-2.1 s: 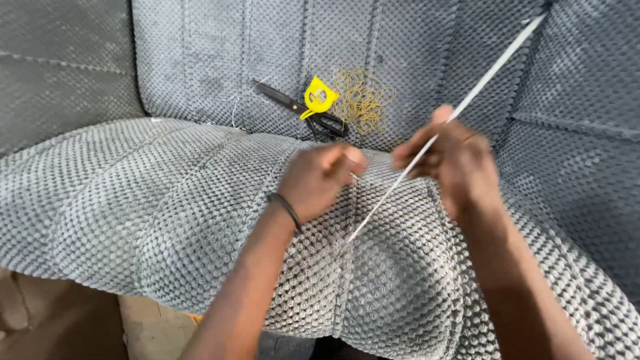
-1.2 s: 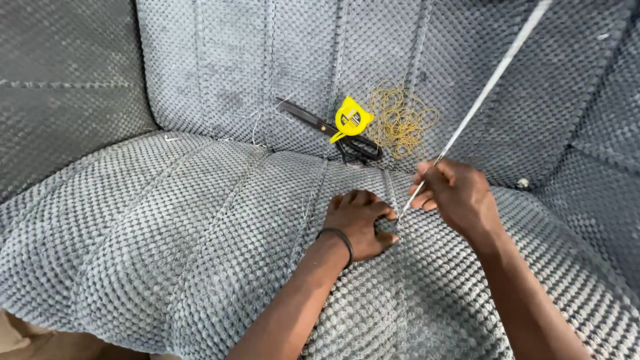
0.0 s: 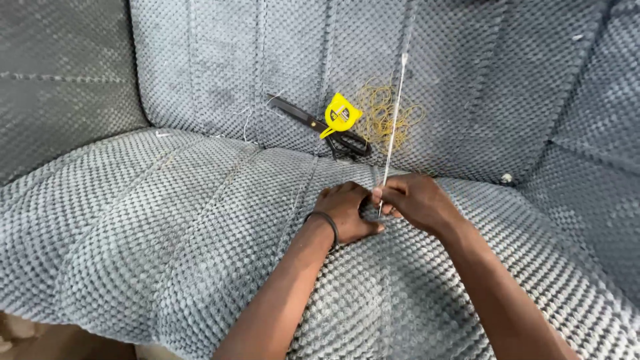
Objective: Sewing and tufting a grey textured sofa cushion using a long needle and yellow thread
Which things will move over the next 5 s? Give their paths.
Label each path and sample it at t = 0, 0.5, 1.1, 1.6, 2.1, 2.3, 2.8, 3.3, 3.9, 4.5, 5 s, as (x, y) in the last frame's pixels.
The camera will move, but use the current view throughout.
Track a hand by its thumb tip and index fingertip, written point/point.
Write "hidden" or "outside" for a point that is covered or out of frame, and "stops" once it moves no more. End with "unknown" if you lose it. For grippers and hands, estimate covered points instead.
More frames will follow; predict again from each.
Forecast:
long metal needle: (393, 135) (382, 153) (387, 143) stops
yellow thread strand: hidden hidden (403, 194) (438, 211) (535, 203) (554, 205) (482, 212) (482, 214) (468, 176) (442, 163) (466, 129)
left hand: (384, 230)/(369, 200) (375, 230)/(370, 198) (407, 187)/(408, 179) (423, 209)/(416, 214) (412, 206)/(406, 215) (412, 205)/(408, 218) (488, 209)/(470, 209) (454, 209)/(442, 213) (444, 201)/(431, 210) (427, 180)/(420, 195) (422, 155)/(418, 149)
right hand: (379, 193)/(378, 205) (375, 214)/(375, 215) (399, 193)/(393, 183) (458, 214)/(447, 207) (628, 207)/(621, 204) outside (481, 220)/(476, 206) (517, 204)/(509, 221) (505, 127)/(495, 114) (434, 169)/(423, 172) (456, 138)/(445, 131)

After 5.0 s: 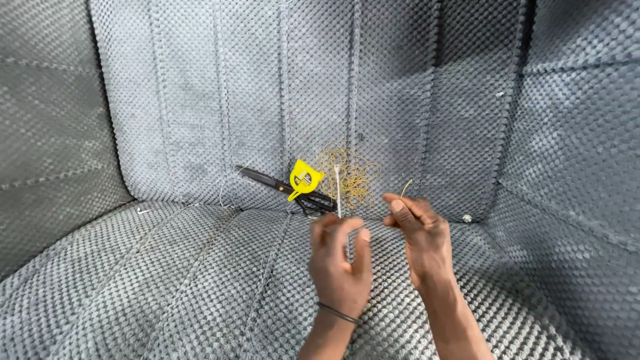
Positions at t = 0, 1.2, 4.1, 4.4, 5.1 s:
long metal needle: (339, 200) (343, 224) hidden outside outside
yellow thread strand: (403, 194) (346, 191) (338, 243) (342, 238) (354, 243)
left hand: (361, 229)/(358, 222) (338, 186)/(336, 173) unknown
right hand: (394, 204)/(387, 195) (353, 194)/(347, 201) (335, 267)/(339, 264) (337, 262)/(343, 253) (378, 307)/(376, 280)

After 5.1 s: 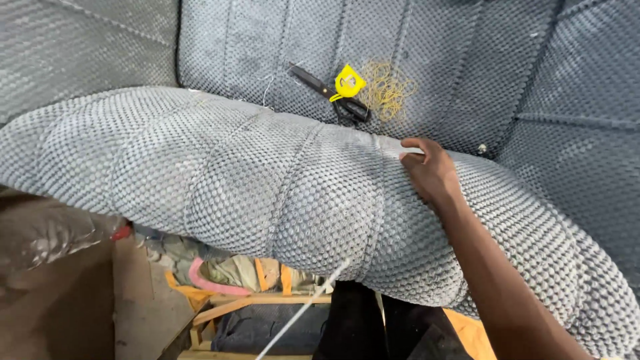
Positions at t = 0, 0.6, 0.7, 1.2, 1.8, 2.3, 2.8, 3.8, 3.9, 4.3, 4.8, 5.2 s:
long metal needle: (348, 286) (466, 217) (485, 223) (622, 164) outside (581, 93) (562, 83) (499, 126) (508, 119) (491, 132) stops
yellow thread strand: hidden hidden hidden hidden hidden hidden hidden hidden hidden hidden (394, 84) (474, 123)
right hand: (403, 156)/(402, 146) (463, 219)/(439, 205) (470, 224)/(454, 216) (624, 169)/(607, 160) (593, 148)/(587, 164) (514, 135)/(510, 143) (492, 142)/(498, 143) (460, 162)/(465, 172) (473, 150)/(474, 161) (446, 162)/(438, 152) (472, 112)/(463, 107) (496, 131)/(479, 102)

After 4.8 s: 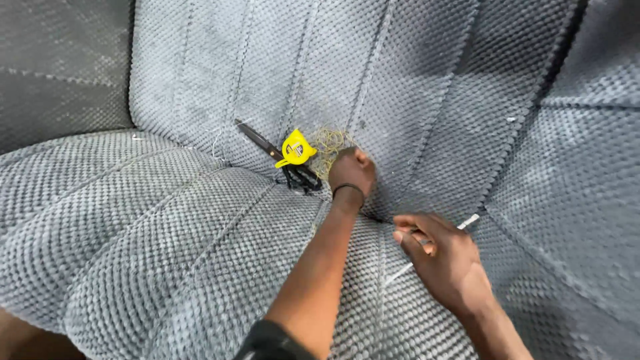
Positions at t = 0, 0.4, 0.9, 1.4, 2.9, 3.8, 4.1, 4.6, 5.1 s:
yellow thread strand: (350, 155) (401, 253) (424, 294) (495, 282) outside outside (619, 356) (599, 323) (563, 310)
left hand: (366, 163)/(367, 170) (403, 260)/(400, 260) (361, 291)/(360, 288) (290, 192)/(288, 196) (509, 345)/(470, 340) (539, 343)/(520, 299) outside/(603, 347) (589, 320)/(588, 330) (562, 316)/(557, 303)
right hand: (403, 237)/(399, 222) (421, 274)/(404, 236) (485, 312)/(473, 296) outside outside outside (598, 341)/outside (576, 336)/(639, 272) (527, 326)/(606, 257)

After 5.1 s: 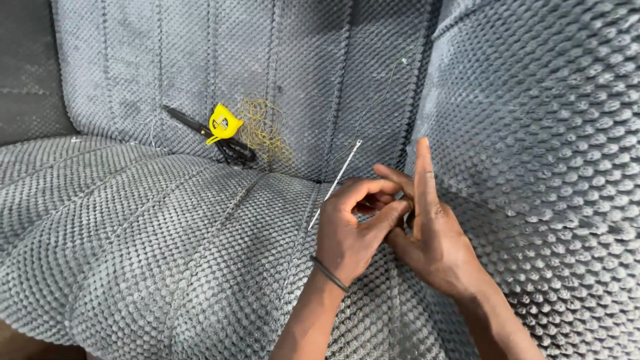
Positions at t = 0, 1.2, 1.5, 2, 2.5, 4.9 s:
yellow thread strand: (405, 200) (379, 169) (376, 162) (339, 189) (334, 188) (328, 171)
left hand: (402, 204)/(398, 194) (362, 153)/(359, 142) (369, 148)/(362, 162) (327, 193)/(330, 185) (327, 186)/(330, 178) unknown
right hand: (387, 224)/(428, 142) (385, 171)/(382, 169) (380, 166)/(378, 165) (344, 192)/(341, 193) (337, 193)/(335, 192) (310, 223)/(314, 222)

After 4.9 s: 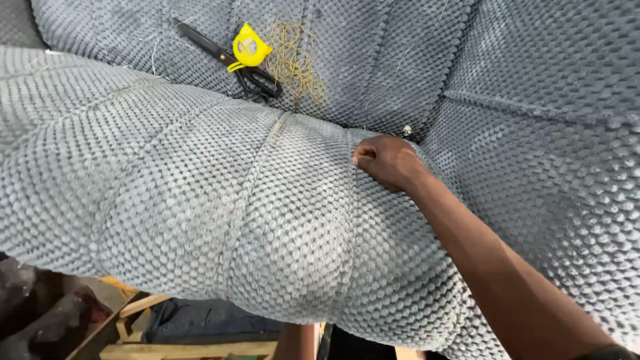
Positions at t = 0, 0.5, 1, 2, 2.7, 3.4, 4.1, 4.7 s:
long metal needle: hidden (223, 312) (242, 228) (457, 29) (443, 47) (426, 46) (385, 73) (367, 103)
yellow thread strand: (368, 112) (393, 118) hidden hidden (413, 35) (413, 35) hidden hidden
right hand: (355, 162)/(356, 162) (370, 161)/(367, 168) (363, 168)/(362, 145) (357, 104)/(381, 105) (380, 120)/(390, 121) (361, 133)/(380, 127) (356, 130)/(359, 141) (337, 118)/(338, 124)

